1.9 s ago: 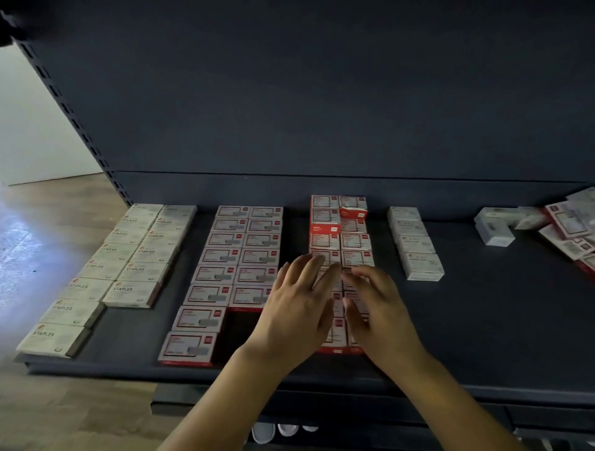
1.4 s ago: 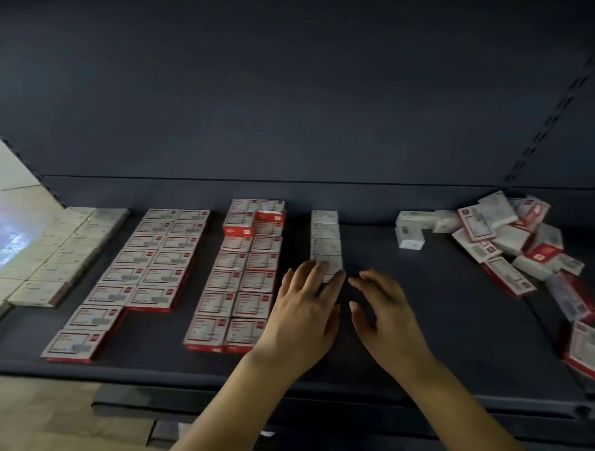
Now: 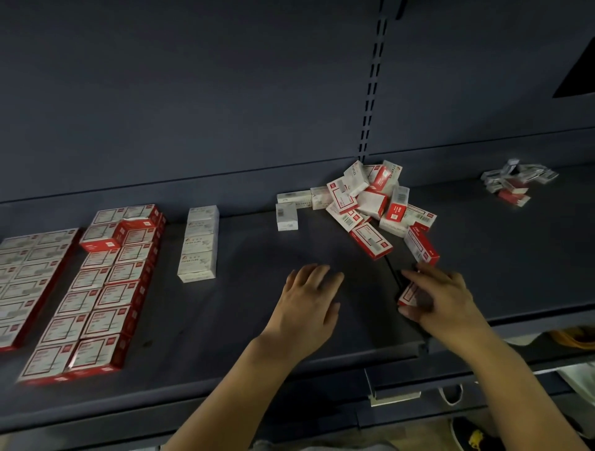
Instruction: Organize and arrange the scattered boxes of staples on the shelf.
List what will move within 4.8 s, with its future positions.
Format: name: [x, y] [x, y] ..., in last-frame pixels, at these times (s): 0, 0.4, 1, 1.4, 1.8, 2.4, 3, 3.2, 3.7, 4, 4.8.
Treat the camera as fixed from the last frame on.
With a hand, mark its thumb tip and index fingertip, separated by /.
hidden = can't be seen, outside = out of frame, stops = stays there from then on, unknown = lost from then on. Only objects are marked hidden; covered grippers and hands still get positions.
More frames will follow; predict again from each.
red and white staple box: [411, 295] [356, 287] [331, 286] [315, 285] [236, 287] [51, 303] outside outside outside outside outside
left hand: [335, 303]/[338, 274] [328, 285]/[334, 276] [311, 286]/[320, 279] [310, 288]/[311, 281] [256, 289]/[254, 281] [96, 305]/[100, 292] outside outside outside outside outside
right hand: [399, 300]/[401, 258] [329, 292]/[357, 255] [318, 303]/[356, 254] [310, 305]/[331, 265] [249, 290]/[250, 272] [128, 281]/[126, 276] outside outside outside outside outside

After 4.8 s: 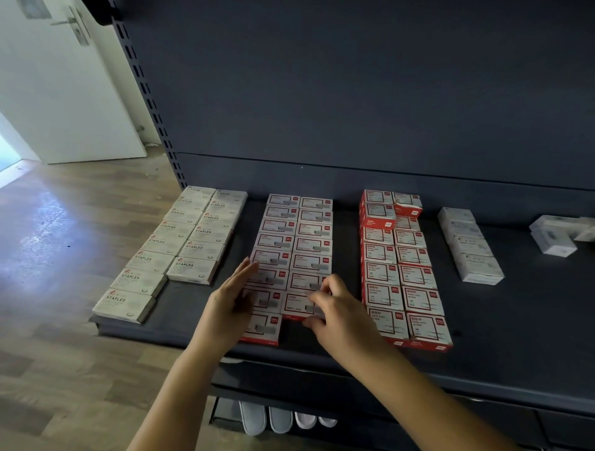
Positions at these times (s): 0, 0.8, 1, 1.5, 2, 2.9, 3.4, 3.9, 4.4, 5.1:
small white staple box: [553, 242] [553, 242] [553, 242] [553, 242] [554, 238] [592, 280] outside outside outside [543, 297]
left hand: [246, 296]/[257, 260] [453, 313]/[445, 264] [548, 331]/[528, 288] [566, 288]/[561, 258] [566, 287]/[556, 283] [587, 285]/[582, 275] outside [594, 293]/[573, 273] [575, 271]/[568, 258] [554, 262]/[546, 239]
right hand: [300, 312]/[303, 290] [479, 319]/[466, 292] [536, 342]/[533, 312] [579, 284]/[578, 265] [541, 246]/[568, 240] outside outside outside outside [543, 322]/[545, 283]

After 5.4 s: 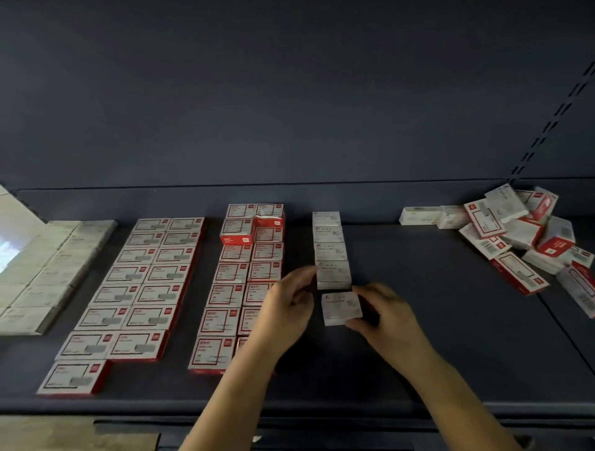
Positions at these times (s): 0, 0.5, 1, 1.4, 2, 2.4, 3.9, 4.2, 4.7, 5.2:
small white staple box: [341, 308] [334, 295] stops
flat white staple box: [506, 203] [506, 203] [506, 203] [506, 203] [507, 197] [496, 249] [172, 349] [69, 346] [3, 360] [5, 347]
left hand: [308, 293]/[325, 264] [317, 299]/[338, 269] [340, 274]/[341, 242] [448, 283]/[446, 248] [444, 246]/[442, 218] [438, 254]/[448, 241] [177, 359]/[176, 315] [62, 369]/[79, 326] outside/[15, 362] outside/[19, 346]
right hand: [348, 333]/[347, 295] [339, 316]/[340, 282] [350, 305]/[349, 269] [459, 293]/[457, 267] [504, 203]/[501, 219] [504, 252]/[504, 262] [174, 328]/[194, 352] [103, 336]/[113, 316] [63, 338]/[69, 319] [68, 347]/[73, 332]

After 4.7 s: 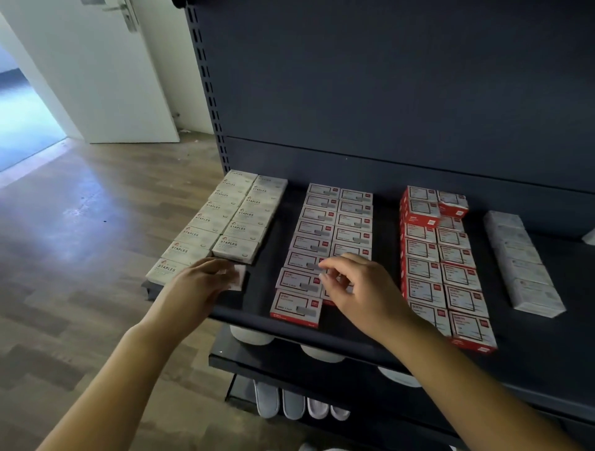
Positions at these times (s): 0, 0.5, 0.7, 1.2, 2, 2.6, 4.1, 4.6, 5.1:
red and white staple box: outside outside outside outside outside outside [563, 317] [409, 315] [349, 322]
left hand: [221, 286]/[234, 282] [215, 282]/[235, 269] [218, 295]/[238, 277] [384, 277]/[380, 264] outside outside [561, 314]/[551, 280] [402, 328]/[403, 300] [351, 332]/[355, 323]
right hand: [318, 269]/[314, 255] [315, 279]/[310, 268] [322, 280]/[317, 269] [419, 290]/[405, 283] outside outside [585, 346]/[570, 300] [414, 331]/[411, 285] [388, 308]/[389, 275]

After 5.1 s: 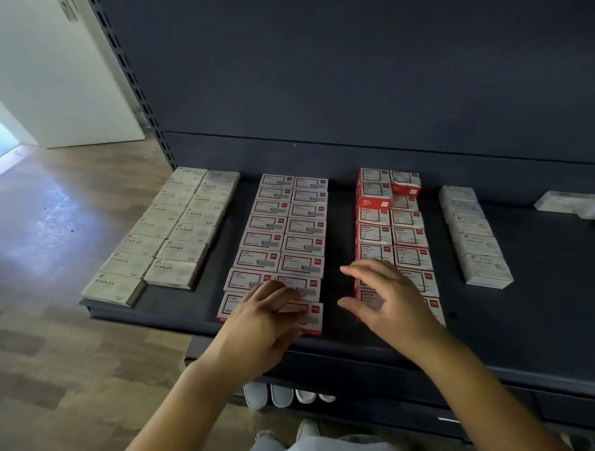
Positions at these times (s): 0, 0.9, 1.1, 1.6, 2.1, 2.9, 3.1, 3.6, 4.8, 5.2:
red and white staple box: outside outside outside outside outside outside outside outside [502, 249] [348, 239]
left hand: [301, 328]/[307, 317] [274, 319]/[281, 295] [271, 319]/[280, 293] [302, 311]/[307, 276] [486, 277]/[478, 241] outside outside outside [476, 265]/[471, 225] [329, 254]/[345, 226]
right hand: [337, 299]/[338, 265] [320, 338]/[316, 326] [319, 336]/[314, 323] [340, 313]/[337, 285] [500, 289]/[495, 253] outside outside outside [515, 267]/[516, 235] [367, 250]/[361, 218]

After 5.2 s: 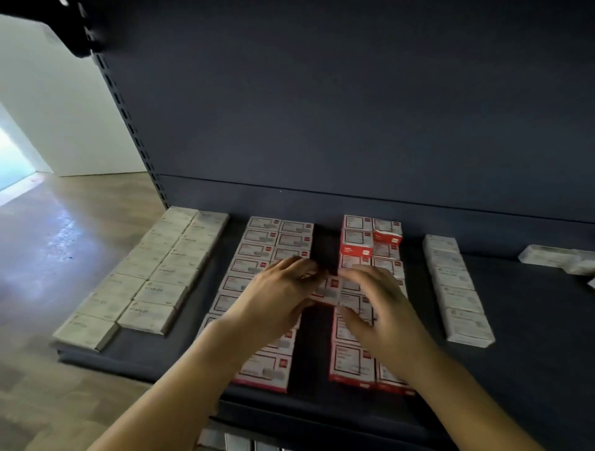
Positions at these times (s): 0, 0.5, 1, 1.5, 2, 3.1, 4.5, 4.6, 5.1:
red and white staple box: [323, 289] [262, 224] stops
left hand: [304, 303]/[321, 275] [263, 225]/[271, 218] [259, 223]/[268, 215] [365, 277]/[372, 257] [487, 320]/[485, 294] outside outside outside outside
right hand: [336, 304]/[333, 270] [300, 282]/[297, 249] [300, 284]/[299, 250] [383, 293]/[384, 263] [495, 332]/[496, 303] outside outside outside outside

